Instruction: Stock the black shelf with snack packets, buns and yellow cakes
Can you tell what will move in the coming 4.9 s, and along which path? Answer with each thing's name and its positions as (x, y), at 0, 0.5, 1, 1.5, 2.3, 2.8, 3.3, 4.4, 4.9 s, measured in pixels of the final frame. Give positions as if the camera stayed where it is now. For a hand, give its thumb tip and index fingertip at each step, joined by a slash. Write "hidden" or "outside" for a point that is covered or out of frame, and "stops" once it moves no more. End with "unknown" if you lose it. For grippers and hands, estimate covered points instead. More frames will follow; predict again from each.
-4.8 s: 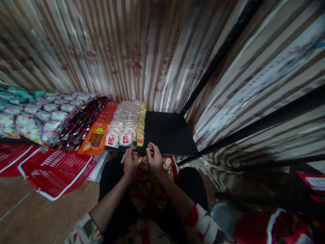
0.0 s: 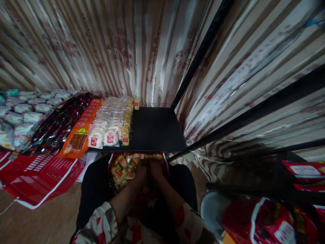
yellow wrapped cake: hidden (145, 161) (150, 161) (151, 138) (147, 105) (144, 103) stops
left hand: (146, 166)/(148, 164) (143, 163)/(144, 157) (147, 157)/(145, 149) (148, 136)/(149, 136) (147, 108)/(148, 109) (143, 107)/(144, 108) (143, 108)/(144, 107) (152, 162)/(156, 160) (155, 162)/(157, 158)
right hand: (152, 165)/(149, 162) (149, 164)/(146, 162) (152, 157)/(149, 156) (151, 138)/(151, 137) (148, 108)/(148, 107) (145, 104)/(146, 104) (145, 105)/(145, 104) (157, 158)/(153, 155) unknown

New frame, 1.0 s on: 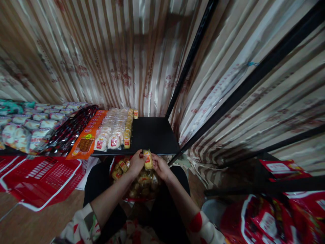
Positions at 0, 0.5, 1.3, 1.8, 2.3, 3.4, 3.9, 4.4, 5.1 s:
yellow wrapped cake: (148, 160) (148, 140) (145, 115) (142, 113) stops
yellow wrapped cake: hidden hidden hidden hidden hidden hidden hidden (154, 161) (147, 125)
left hand: (145, 157)/(144, 151) (146, 139)/(147, 139) (145, 117)/(145, 118) (141, 116)/(142, 117) (141, 117)/(143, 116) (150, 162)/(154, 160) (153, 164)/(154, 161) unknown
right hand: (150, 156)/(147, 155) (148, 140)/(148, 140) (146, 117)/(146, 117) (143, 114)/(144, 114) (144, 115)/(143, 114) (154, 159)/(150, 157) unknown

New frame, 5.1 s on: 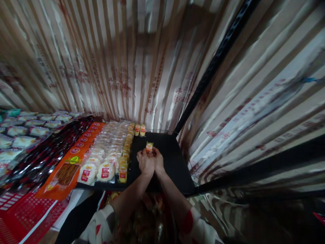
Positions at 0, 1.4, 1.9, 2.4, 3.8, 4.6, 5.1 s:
yellow wrapped cake: (149, 147) hidden (136, 132) stops
yellow wrapped cake: hidden hidden hidden hidden (149, 214) (149, 165) (146, 135)

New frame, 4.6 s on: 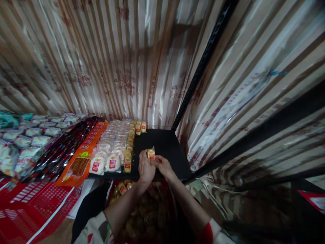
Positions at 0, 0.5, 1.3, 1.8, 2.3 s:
yellow wrapped cake: (151, 155) (147, 130) (144, 129) stops
left hand: (150, 161)/(147, 150) (147, 134)/(147, 133) (143, 134)/(144, 132) (146, 138)/(147, 139) (150, 179)/(153, 173)
right hand: (151, 161)/(151, 159) (149, 135)/(147, 134) (144, 134)/(144, 130) (147, 140)/(147, 135) (150, 178)/(146, 170)

